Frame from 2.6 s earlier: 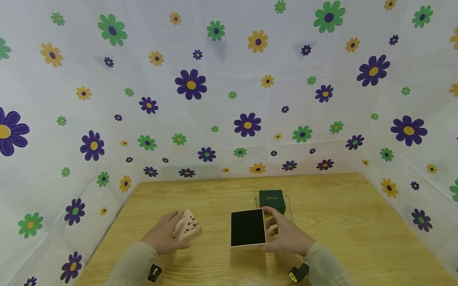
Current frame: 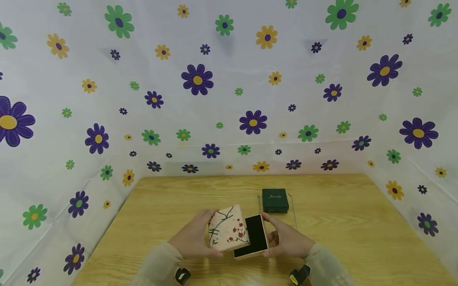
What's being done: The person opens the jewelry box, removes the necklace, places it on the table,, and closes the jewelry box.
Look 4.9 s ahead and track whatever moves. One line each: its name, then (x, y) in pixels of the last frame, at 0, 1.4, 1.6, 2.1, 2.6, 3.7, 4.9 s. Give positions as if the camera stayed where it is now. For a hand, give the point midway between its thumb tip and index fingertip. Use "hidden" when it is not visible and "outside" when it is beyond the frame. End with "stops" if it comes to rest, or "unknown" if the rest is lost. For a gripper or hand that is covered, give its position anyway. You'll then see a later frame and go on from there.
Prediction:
cream floral jewelry box lid: (228, 228) (244, 237) (245, 237) (245, 238) (245, 237) (242, 231) (238, 200)
left hand: (215, 224) (231, 231) (231, 231) (232, 231) (232, 230) (228, 223) (224, 196)
right hand: (252, 225) (248, 228) (249, 228) (250, 227) (250, 224) (247, 221) (239, 196)

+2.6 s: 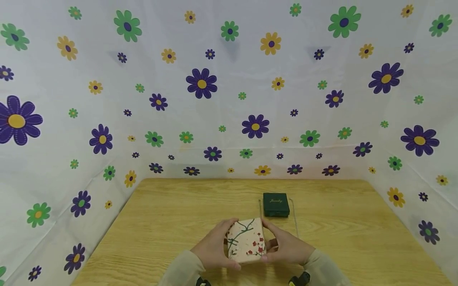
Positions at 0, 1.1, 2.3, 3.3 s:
cream floral jewelry box lid: (246, 240) (243, 234) (239, 203) (241, 204)
left hand: (233, 233) (229, 225) (225, 198) (228, 198)
right hand: (251, 227) (248, 224) (241, 199) (243, 200)

